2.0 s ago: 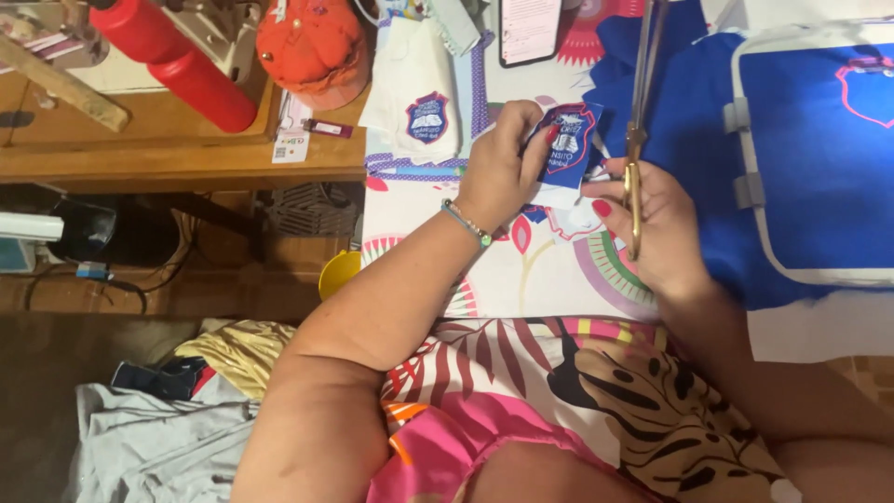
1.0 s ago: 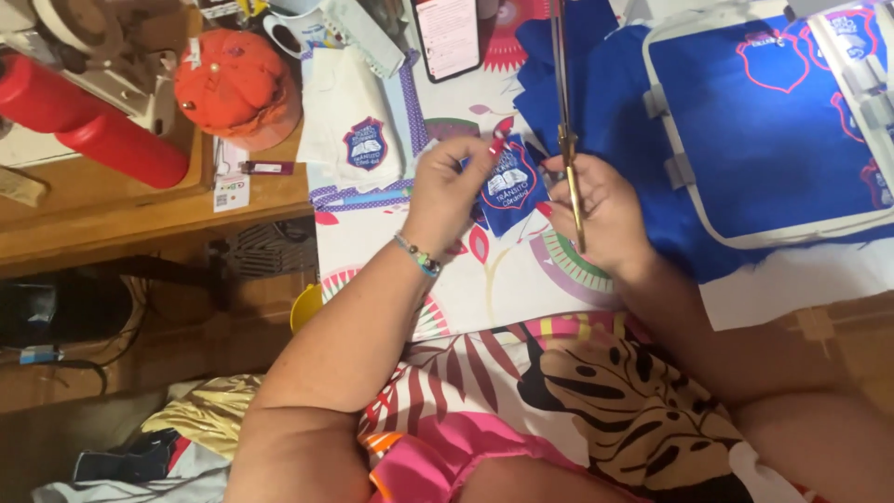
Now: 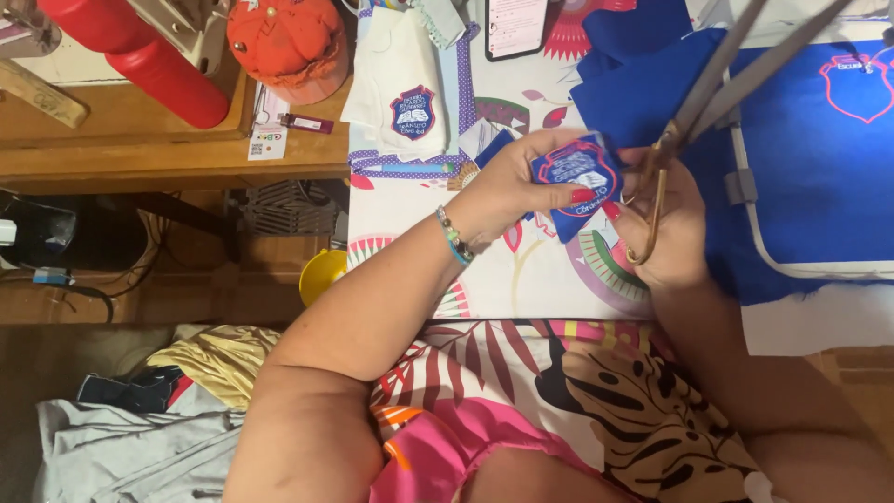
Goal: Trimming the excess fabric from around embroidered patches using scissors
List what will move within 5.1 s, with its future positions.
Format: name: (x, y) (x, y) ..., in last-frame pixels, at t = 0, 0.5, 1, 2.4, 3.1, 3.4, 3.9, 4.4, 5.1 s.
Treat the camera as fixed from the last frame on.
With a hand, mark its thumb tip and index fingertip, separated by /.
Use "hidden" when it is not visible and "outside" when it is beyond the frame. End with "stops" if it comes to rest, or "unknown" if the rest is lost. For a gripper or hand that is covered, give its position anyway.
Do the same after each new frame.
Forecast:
gold-handled scissors: (669, 140) (575, 181) (571, 185) (576, 180) (576, 181) (578, 182) stops
blue embroidered shield patch: (577, 177) (461, 86) (482, 91) (519, 114) (526, 117) (530, 121) (528, 123) (535, 127) (538, 128)
left hand: (592, 193)/(593, 138) (460, 77)/(451, 71) (490, 97)/(481, 101) (522, 115)/(521, 97) (531, 120)/(529, 104) (533, 126)/(532, 111) (536, 126)/(538, 121) (545, 129)/(545, 124) (544, 130)/(547, 123)
right hand: (602, 206)/(626, 162) (585, 261)/(567, 227) (576, 259)/(565, 208) (580, 242)/(566, 210) (577, 244)/(559, 216) (580, 245)/(563, 222) (580, 238)/(565, 224) (579, 231)/(564, 208) (583, 231)/(572, 208)

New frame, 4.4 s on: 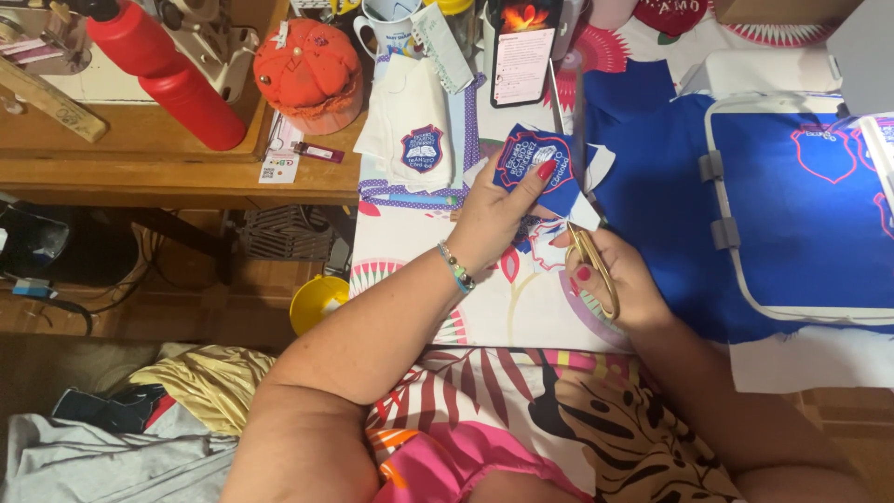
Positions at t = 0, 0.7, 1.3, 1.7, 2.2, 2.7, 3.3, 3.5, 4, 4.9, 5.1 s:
blue embroidered shield patch: (538, 165) (540, 167) (536, 161) (523, 163) (526, 172) (527, 172) (522, 166) (520, 164) (513, 162) (519, 181) (518, 185)
left hand: (547, 167)/(547, 163) (546, 168)/(548, 163) (541, 169)/(544, 162) (524, 150)/(529, 151) (528, 153)/(535, 162) (536, 159)/(539, 164) (530, 154)/(531, 144) (530, 154)/(531, 143) (530, 158)/(532, 144) (532, 172)/(539, 156) (533, 176)/(540, 160)

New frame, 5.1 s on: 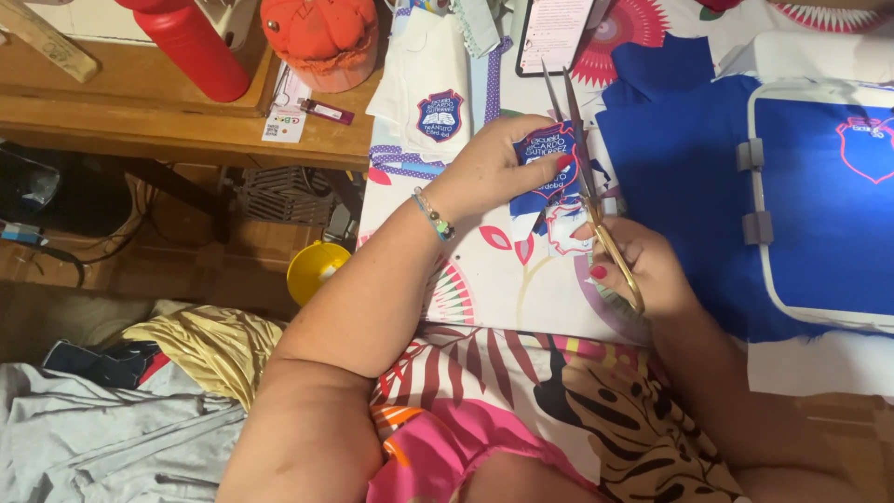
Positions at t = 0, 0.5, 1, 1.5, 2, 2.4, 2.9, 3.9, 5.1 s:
gold-handled scissors: (591, 204) (589, 204) (593, 203) (598, 200) (597, 200) (601, 203) (610, 201) (602, 199) (597, 201)
blue embroidered shield patch: (546, 162) (538, 160) (553, 171) (568, 172) (569, 176) (574, 180) (582, 181) (574, 172) (559, 174)
left hand: (563, 154)/(572, 137) (556, 157)/(567, 153) (562, 161)/(575, 152) (576, 162)/(590, 146) (575, 151)/(590, 151) (577, 155)/(596, 162) (577, 157)/(596, 174) (583, 156)/(586, 145) (575, 154)/(571, 159)

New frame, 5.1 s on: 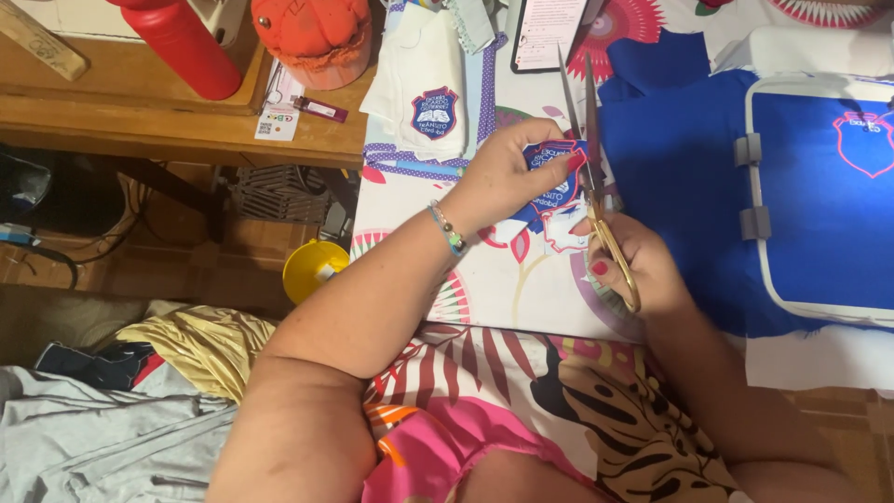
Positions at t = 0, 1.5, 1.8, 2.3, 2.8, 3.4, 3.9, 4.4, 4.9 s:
gold-handled scissors: (594, 200) (585, 203) (586, 203) (615, 188) (605, 192) (588, 201) (587, 205) stops
blue embroidered shield patch: (555, 173) (528, 164) (528, 158) (590, 116) (557, 136) (551, 122) (551, 131) (541, 134) (539, 135)
left hand: (571, 153)/(567, 159) (554, 159)/(556, 143) (550, 154)/(553, 134) (516, 114)/(563, 69) (628, 169)/(589, 194) (558, 148)/(566, 157) (546, 160)/(547, 163) (538, 164)/(542, 162) (548, 169)/(557, 162)
right hand: (594, 258)/(581, 227) (581, 270)/(576, 243) (583, 266)/(579, 239) (600, 242)/(594, 230) (585, 249)/(586, 221) (590, 258)/(578, 230) (602, 260)/(579, 248) (586, 275)/(576, 242) (595, 274)/(575, 242)

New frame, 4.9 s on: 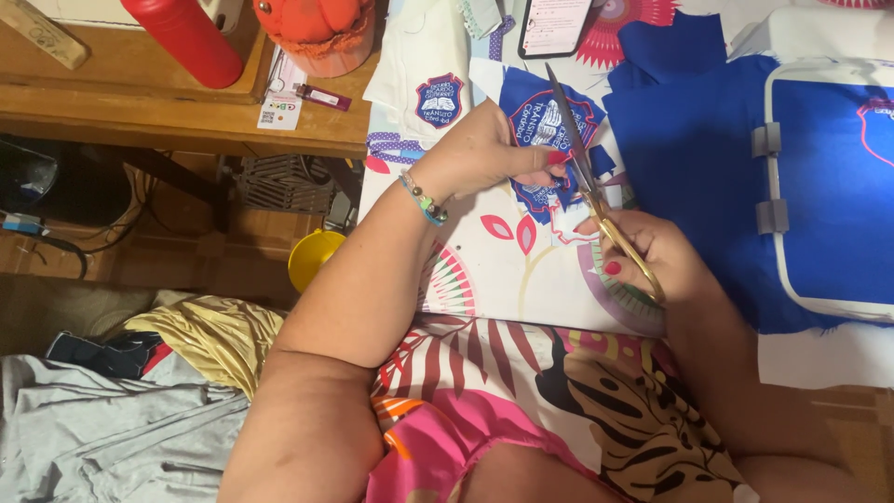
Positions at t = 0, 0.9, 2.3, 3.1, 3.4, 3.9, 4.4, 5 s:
gold-handled scissors: (594, 198) (592, 196) (607, 189) stops
blue embroidered shield patch: (550, 123) (558, 108) (576, 144) (571, 170) (571, 178) (587, 191) (592, 187) (578, 182)
left hand: (559, 158)/(568, 151) (556, 103)/outside (590, 166)/(586, 150) (580, 152)/(583, 137) (582, 147)/(589, 150) (593, 161)/(598, 167) (587, 151)/(595, 162) (585, 153)/(593, 149)
right hand: (605, 266)/(585, 233) (594, 259)/(585, 235) (608, 260)/(580, 219) (611, 248)/(587, 218) (619, 270)/(587, 226) (627, 263)/(587, 244) (619, 254)/(599, 254) (607, 252)/(593, 238)

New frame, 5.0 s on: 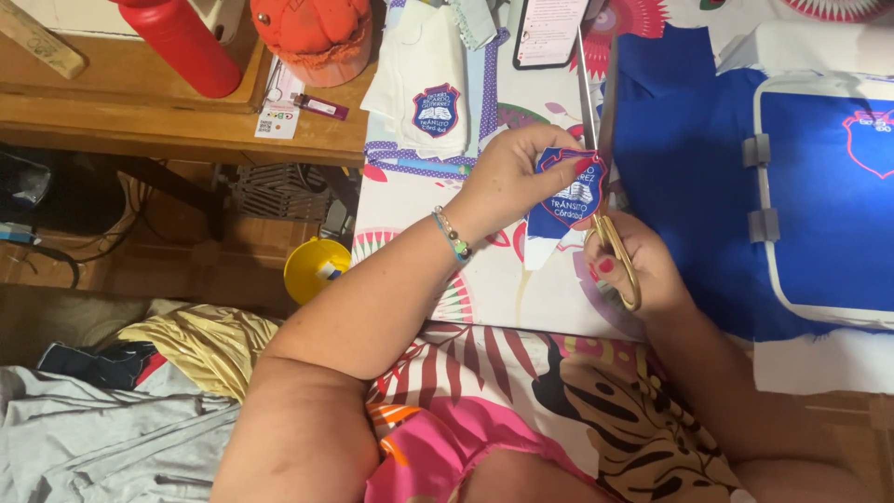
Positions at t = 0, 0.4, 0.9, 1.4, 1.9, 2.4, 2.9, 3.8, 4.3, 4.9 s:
gold-handled scissors: (602, 198) (603, 202) (610, 197) (608, 187) (602, 193) (601, 193) (621, 186) (689, 155) (612, 191) (608, 185)
blue embroidered shield patch: (570, 187) (570, 191) (561, 178) (552, 185) (553, 188) (553, 189) (557, 202) (598, 199) (568, 142) (564, 145)
left hand: (576, 159)/(583, 155) (575, 162)/(583, 156) (566, 152)/(573, 144) (569, 157)/(584, 145) (575, 163)/(589, 150) (575, 159)/(591, 150) (586, 187)/(585, 170) (614, 227)/(618, 195) (564, 155)/(568, 149) (569, 157)/(575, 153)
right hand: (599, 256)/(586, 242) (598, 258)/(584, 232) (593, 251)/(586, 226) (578, 256)/(603, 200) (575, 250)/(606, 201) (574, 252)/(600, 201) (602, 235)/(602, 208) (618, 214)/(637, 182) (608, 256)/(590, 210) (598, 255)/(590, 204)

